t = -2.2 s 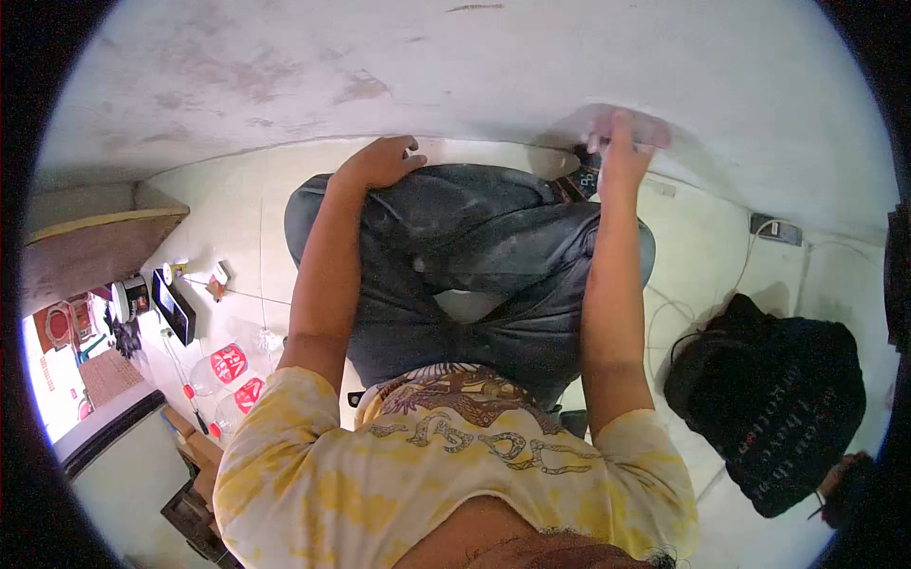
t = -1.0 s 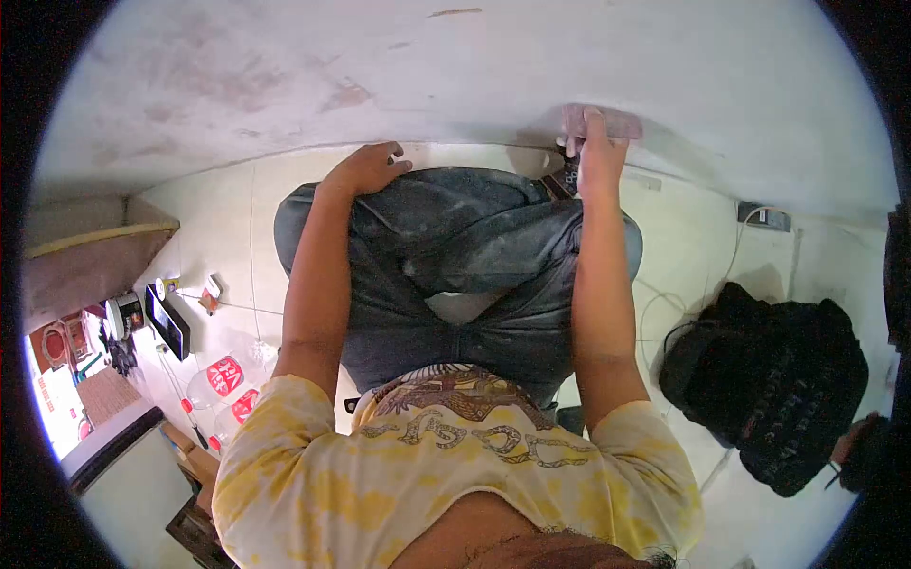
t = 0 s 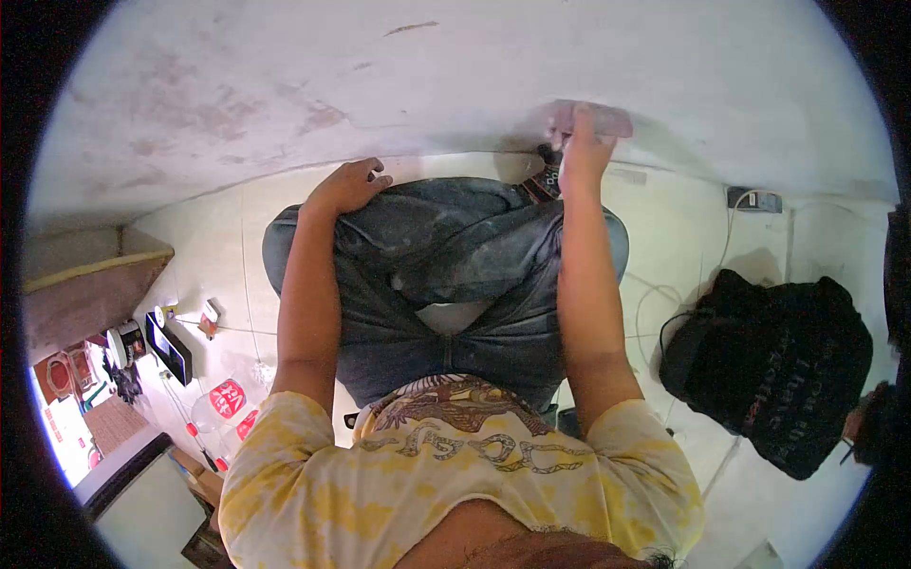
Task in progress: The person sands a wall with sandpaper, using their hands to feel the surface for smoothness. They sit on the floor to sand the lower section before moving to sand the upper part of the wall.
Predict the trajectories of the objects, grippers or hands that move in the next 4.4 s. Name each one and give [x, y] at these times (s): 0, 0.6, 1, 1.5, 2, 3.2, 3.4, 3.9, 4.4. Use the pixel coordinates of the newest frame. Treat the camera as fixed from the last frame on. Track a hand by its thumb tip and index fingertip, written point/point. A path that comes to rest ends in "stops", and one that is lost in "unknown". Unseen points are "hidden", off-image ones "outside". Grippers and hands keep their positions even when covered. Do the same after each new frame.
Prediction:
folded reddish-gray sandpaper: [592, 119] [580, 119] [583, 117] [578, 117] [568, 118] [599, 120] [573, 119] [593, 120] [606, 120]
left hand: [389, 179]/[376, 169] [386, 178]/[374, 168] [388, 177]/[377, 168] [388, 178]/[376, 168] [386, 180]/[376, 169] [374, 149]/[362, 137] [377, 155]/[365, 143] [389, 178]/[379, 165] [390, 177]/[379, 166]
right hand: [580, 101]/[571, 110] [565, 103]/[556, 113] [567, 99]/[554, 106] [566, 103]/[559, 105] [568, 106]/[561, 108] [598, 106]/[589, 105] [569, 109]/[564, 111] [574, 114]/[581, 114] [590, 109]/[587, 111]

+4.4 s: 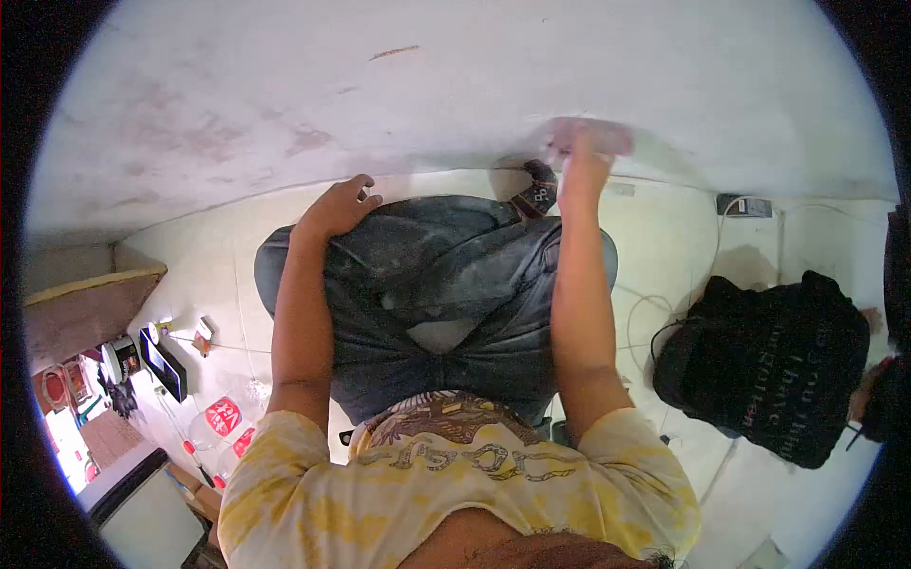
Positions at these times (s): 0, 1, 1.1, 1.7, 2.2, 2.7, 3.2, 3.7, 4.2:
folded reddish-gray sandpaper: [592, 137] [556, 136] [582, 136] [541, 139] [549, 134] [435, 224] [402, 198] [386, 188] [380, 191]
left hand: [379, 197]/[368, 186] [378, 199]/[366, 186] [378, 201]/[367, 185] [377, 200]/[366, 186] [379, 200]/[368, 188] [416, 200]/[432, 201] [408, 197]/[412, 190] [395, 188]/[395, 179] [386, 188]/[390, 180]
right hand: [577, 125]/[573, 128] [550, 123]/[545, 132] [562, 122]/[556, 126] [543, 128]/[533, 133] [543, 128]/[539, 130] [431, 246]/[433, 225] [457, 237]/[464, 222] [509, 203]/[515, 205] [547, 209]/[544, 194]

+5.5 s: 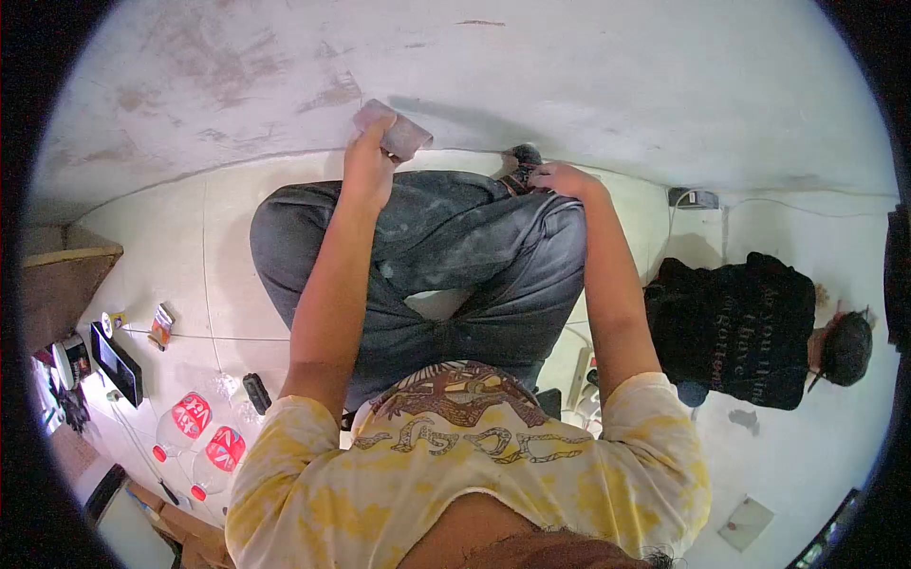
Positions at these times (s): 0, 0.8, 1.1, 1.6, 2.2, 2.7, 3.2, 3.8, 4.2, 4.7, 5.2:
folded reddish-gray sandpaper: [393, 129] [368, 100] [387, 125] [391, 105] [402, 102] [374, 124] [288, 88] [302, 108] [311, 105] [298, 88] [279, 87]
left hand: [388, 116]/[389, 111] [358, 89]/[365, 82] [387, 109]/[384, 108] [392, 94]/[387, 90] [399, 93]/[407, 95] [371, 104]/[381, 109] [284, 77]/[295, 72] [294, 95]/[301, 94] [310, 88]/[316, 89] [294, 81]/[296, 74] [274, 77]/[279, 69]
right hand: [534, 185]/[534, 183] [545, 149]/[547, 156] [460, 198]/[466, 195] [462, 186]/[468, 184] [458, 187]/[464, 184] [461, 186]/[468, 183] [460, 189]/[466, 184] [459, 183]/[464, 180] [460, 184]/[465, 179] [459, 185]/[464, 181] [468, 155]/[472, 163]

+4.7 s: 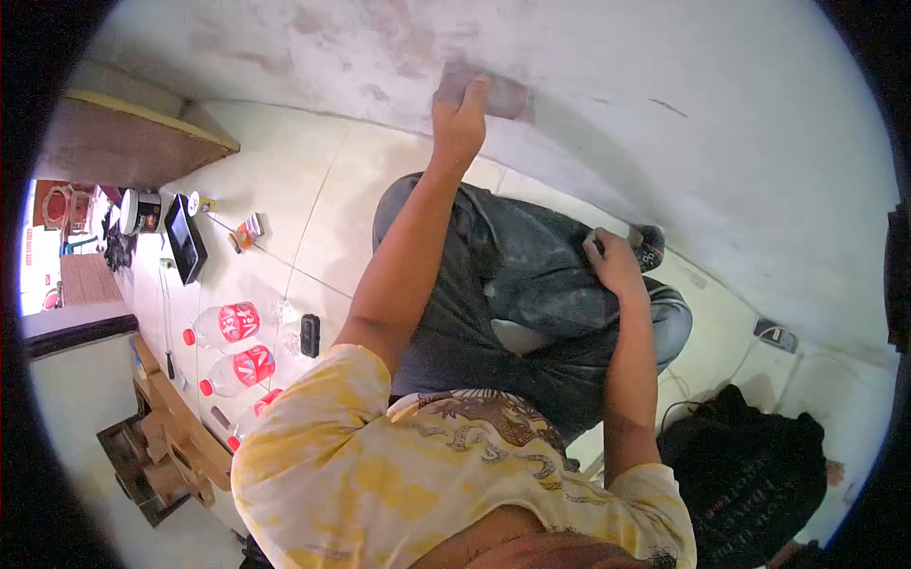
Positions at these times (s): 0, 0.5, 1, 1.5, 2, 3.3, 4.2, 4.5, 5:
folded reddish-gray sandpaper: [483, 91] [467, 82] [497, 106] [529, 144] [533, 152] [550, 170] [563, 160] [565, 169] [558, 168]
left hand: [482, 83]/[484, 76] [466, 71]/[472, 65] [495, 95]/[494, 96] [534, 129]/[539, 132] [536, 137]/[539, 139] [553, 159]/[545, 156] [565, 153]/[559, 149] [569, 163]/[558, 153] [562, 163]/[559, 163]
right hand: [589, 242]/[593, 239] [607, 219]/[607, 226] [603, 227]/[600, 223] [597, 236]/[597, 228] stops

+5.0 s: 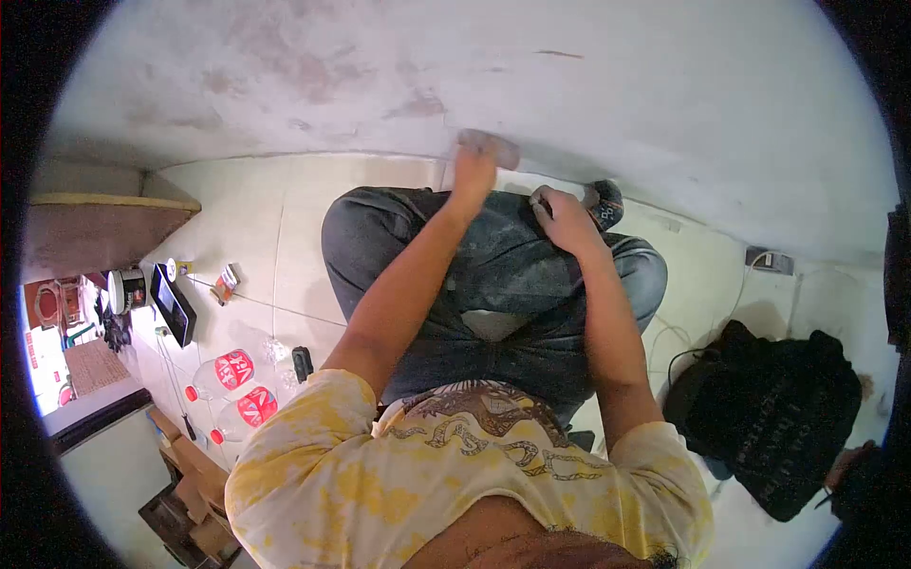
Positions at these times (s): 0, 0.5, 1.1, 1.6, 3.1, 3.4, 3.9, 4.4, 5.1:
folded reddish-gray sandpaper: [488, 148] [476, 141] [534, 192] [535, 198] [566, 191] [505, 168] [508, 176] [518, 170] [499, 158]
left hand: [490, 143]/[489, 143] [473, 135]/[473, 140] [416, 198]/[399, 176] [385, 210]/[362, 184] [324, 250]/[355, 242] [337, 304]/[363, 297] [350, 341]/[382, 336] [360, 347]/[383, 344] [346, 334]/[364, 328]
right hand: [538, 205]/[540, 199] [537, 197]/[541, 191] [533, 206]/[543, 190] [537, 209]/[552, 194] [561, 196]/[570, 173] [498, 169]/[502, 148] [499, 167]/[500, 161] [509, 163]/[504, 163] [499, 148]/[494, 151]

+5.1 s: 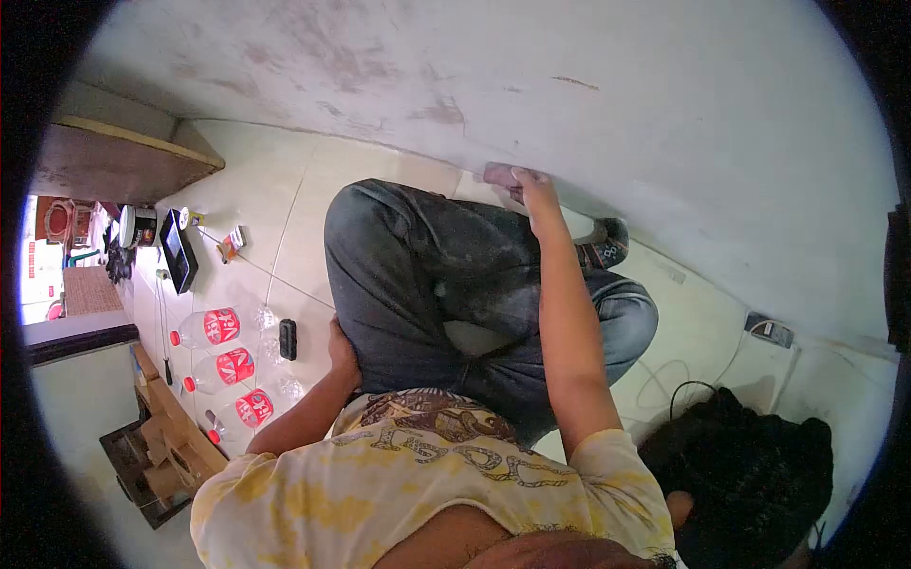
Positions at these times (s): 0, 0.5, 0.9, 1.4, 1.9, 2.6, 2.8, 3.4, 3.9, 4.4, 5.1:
folded reddish-gray sandpaper: [512, 176] [536, 182] [544, 195] [534, 188] [538, 199] [546, 196] [545, 170] [546, 181] [601, 173] [609, 203] [638, 198]
right hand: [513, 167]/[509, 169] [531, 173]/[529, 179] [534, 187]/[534, 196] [527, 183]/[528, 187] [535, 188]/[536, 193] [535, 196]/[538, 194] [538, 164]/[531, 172] [548, 168]/[545, 175] [593, 162]/[587, 172] [612, 193]/[609, 200] [640, 188]/[636, 195]

